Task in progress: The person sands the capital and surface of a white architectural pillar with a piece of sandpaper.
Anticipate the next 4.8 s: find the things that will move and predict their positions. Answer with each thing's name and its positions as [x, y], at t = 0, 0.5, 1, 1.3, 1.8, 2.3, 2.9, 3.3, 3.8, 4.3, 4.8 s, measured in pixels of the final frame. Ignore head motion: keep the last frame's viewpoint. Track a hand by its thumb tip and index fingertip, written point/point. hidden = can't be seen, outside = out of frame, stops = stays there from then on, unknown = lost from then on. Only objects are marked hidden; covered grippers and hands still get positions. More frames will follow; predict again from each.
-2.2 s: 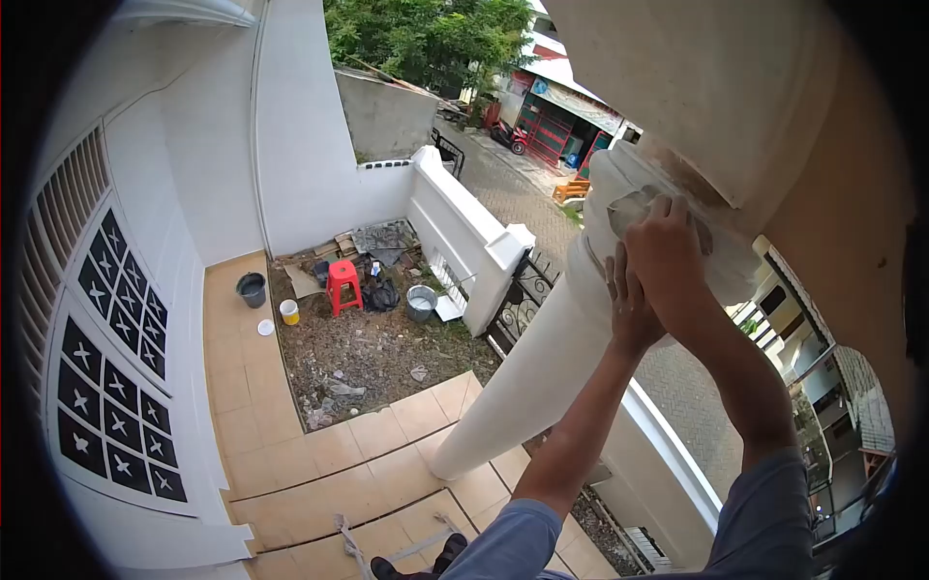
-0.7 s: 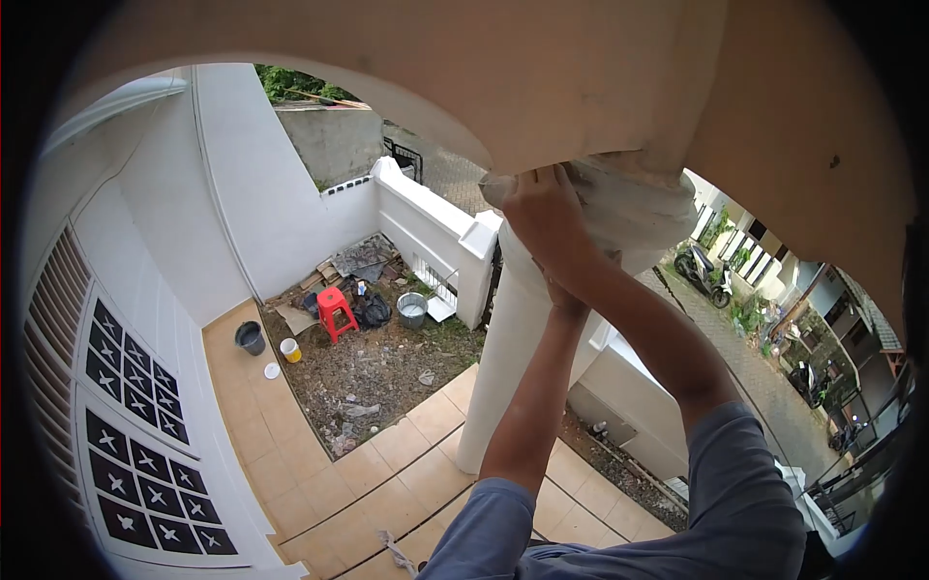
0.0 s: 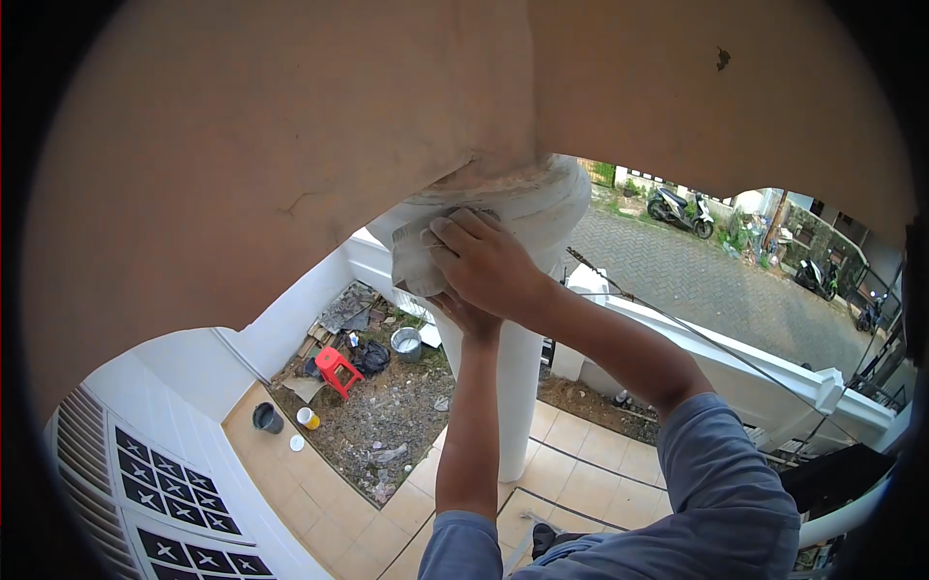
folded grey sandpaper: [424, 252] [752, 371] hidden hidden hidden hidden hidden hidden hidden hidden hidden
left hand: [489, 260]/[436, 248] [423, 279]/[370, 260] [604, 270]/[591, 235] [630, 237]/[632, 210] [620, 267]/[611, 245] [622, 203]/[614, 196] [591, 224]/[580, 206] [478, 311]/[497, 277] [529, 305]/[547, 272] [553, 271]/[495, 264] [502, 299]/[467, 282]
right hand: [461, 260]/[452, 239] [732, 381]/[735, 365] unknown

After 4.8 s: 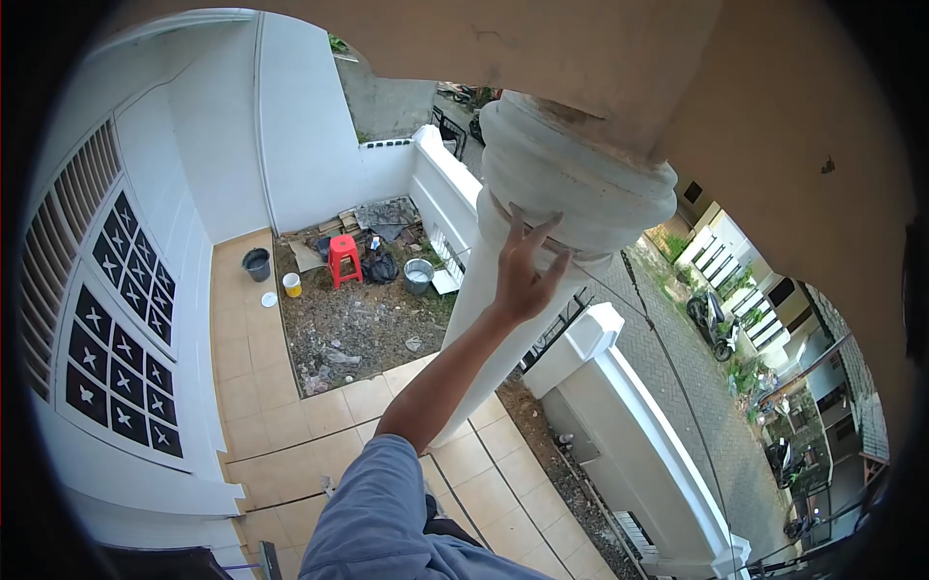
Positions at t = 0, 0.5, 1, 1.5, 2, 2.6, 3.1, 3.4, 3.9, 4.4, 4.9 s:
folded grey sandpaper: hidden [619, 306] [525, 214] [519, 216] [508, 224] [560, 253] [632, 247] [655, 226] [648, 236] [604, 283] [537, 275]
left hand: [563, 241]/[542, 211] [589, 167]/[597, 148] [588, 170]/[599, 147] [591, 174]/[602, 149] [585, 171]/[603, 146] [580, 158]/[594, 146] [580, 160]/[581, 143] [587, 163]/[585, 147] [583, 162]/[585, 146] [589, 166]/[595, 149] [580, 162]/[581, 145]
right hand: [537, 526]/[536, 527] [608, 309]/[610, 288] [497, 222]/[500, 211] [504, 225]/[504, 212] [515, 230]/[515, 213] [550, 251]/[554, 232] [618, 259]/[635, 242] [640, 233]/[634, 228] [645, 237]/[624, 236] [605, 283]/[597, 274] [518, 286]/[525, 272]

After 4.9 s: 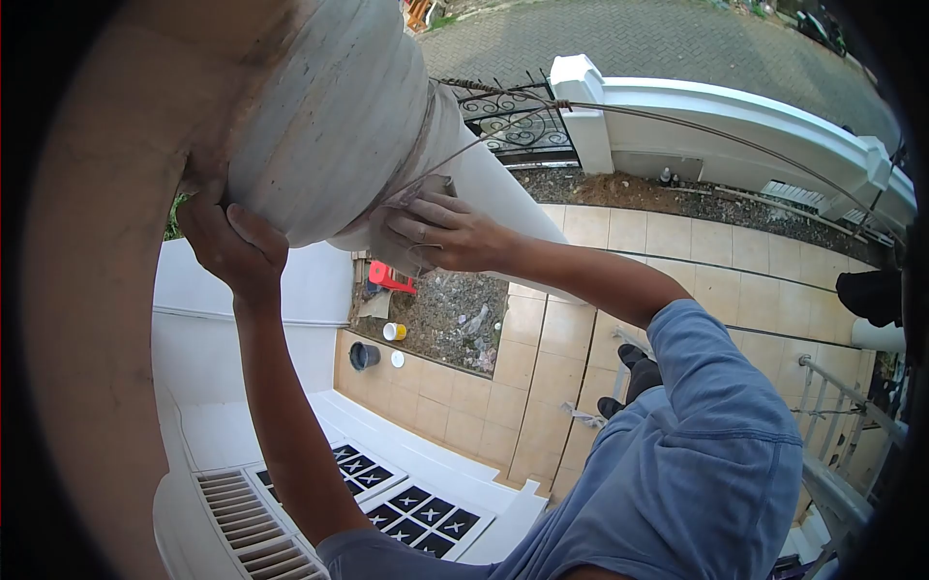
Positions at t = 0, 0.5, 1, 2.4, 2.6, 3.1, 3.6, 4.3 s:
folded grey sandpaper: [409, 225] [404, 232] [416, 230] [419, 226] [473, 152] [455, 162] [446, 136] [437, 174]
right hand: [413, 255]/[397, 243] [402, 249]/[374, 238] [420, 246]/[389, 231] [420, 229]/[412, 214] [441, 192]/[445, 159] [447, 178]/[437, 153] [448, 191]/[434, 163] [426, 211]/[422, 184]

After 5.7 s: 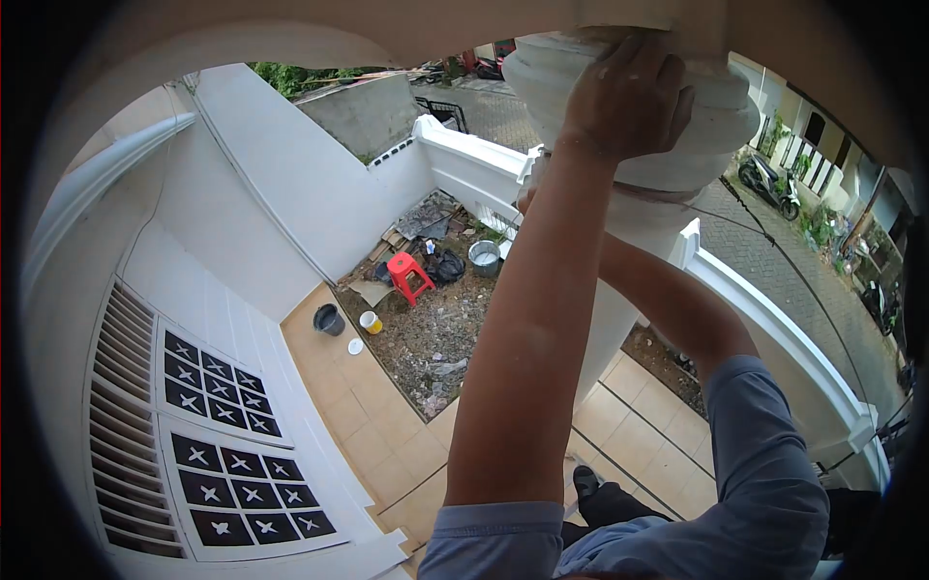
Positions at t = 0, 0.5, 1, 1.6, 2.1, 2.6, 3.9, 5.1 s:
folded grey sandpaper: hidden [577, 213] [612, 228] [555, 195] [627, 256] [646, 262] hidden [759, 95]
left hand: [689, 98]/[669, 77] [706, 93]/[695, 60] [696, 74]/[675, 74] [686, 77]/[671, 71] [680, 71]/[650, 63] [666, 65]/[632, 61] [657, 201]/[584, 196] [760, 308]/[744, 269]
right hand: [535, 217]/[531, 206] [586, 233]/[582, 220] [605, 241]/[594, 212] [568, 236]/[563, 219] [624, 269]/[612, 248] [636, 280]/[623, 259] [738, 89]/[731, 62] [725, 81]/[727, 68]

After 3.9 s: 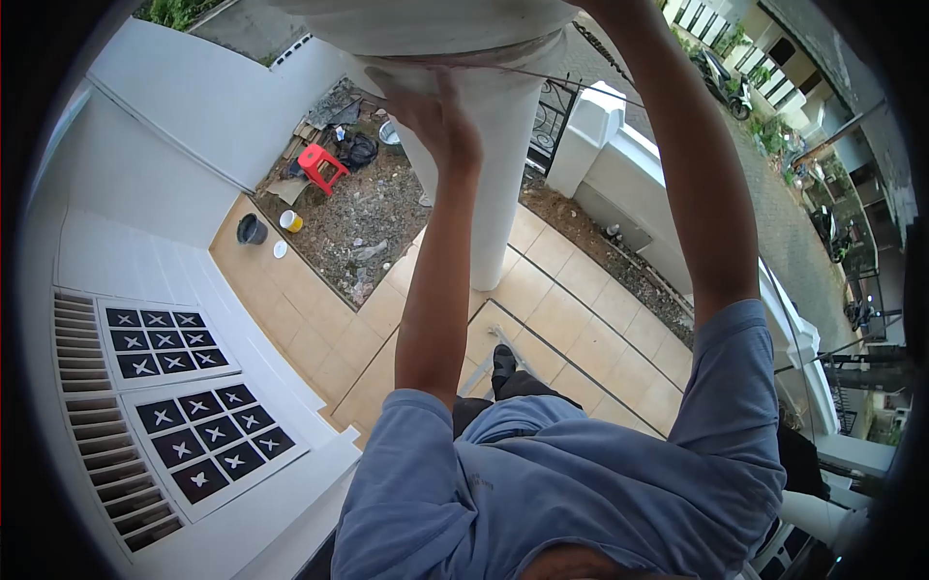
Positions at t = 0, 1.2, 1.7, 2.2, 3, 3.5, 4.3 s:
folded grey sandpaper: hidden outside outside outside outside outside [462, 44]
left hand: [448, 66]/[367, 77] [618, 208]/[602, 150] [574, 130]/[519, 91] [336, 40]/[343, 36] [579, 160]/[547, 121] outside outside
right hand: outside outside outside outside outside outside [470, 58]/[440, 17]

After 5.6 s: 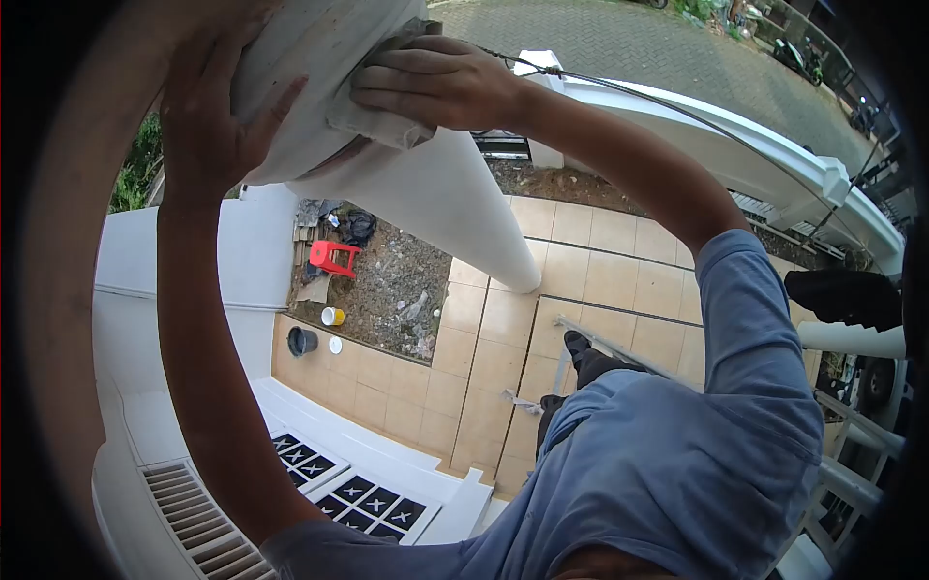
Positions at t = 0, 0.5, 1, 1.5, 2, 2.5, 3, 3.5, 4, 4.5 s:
folded grey sandpaper: [380, 99] [341, 142] [402, 69] outside [429, 51] [417, 48] outside outside outside [330, 149]
left hand: [286, 73]/[258, 18] [276, 78]/[248, 24] [259, 87]/[230, 36] [272, 91]/[240, 34] [283, 86]/[249, 26] [284, 92]/[245, 31] stops
right hand: [382, 131]/[347, 122] [341, 162]/[324, 160] [394, 103]/[368, 77] outside [415, 56]/[417, 39] [404, 73]/[398, 48] [419, 7]/[423, 0] [420, 19]/[419, 14] [428, 13]/[426, 9] [344, 188]/[336, 170]

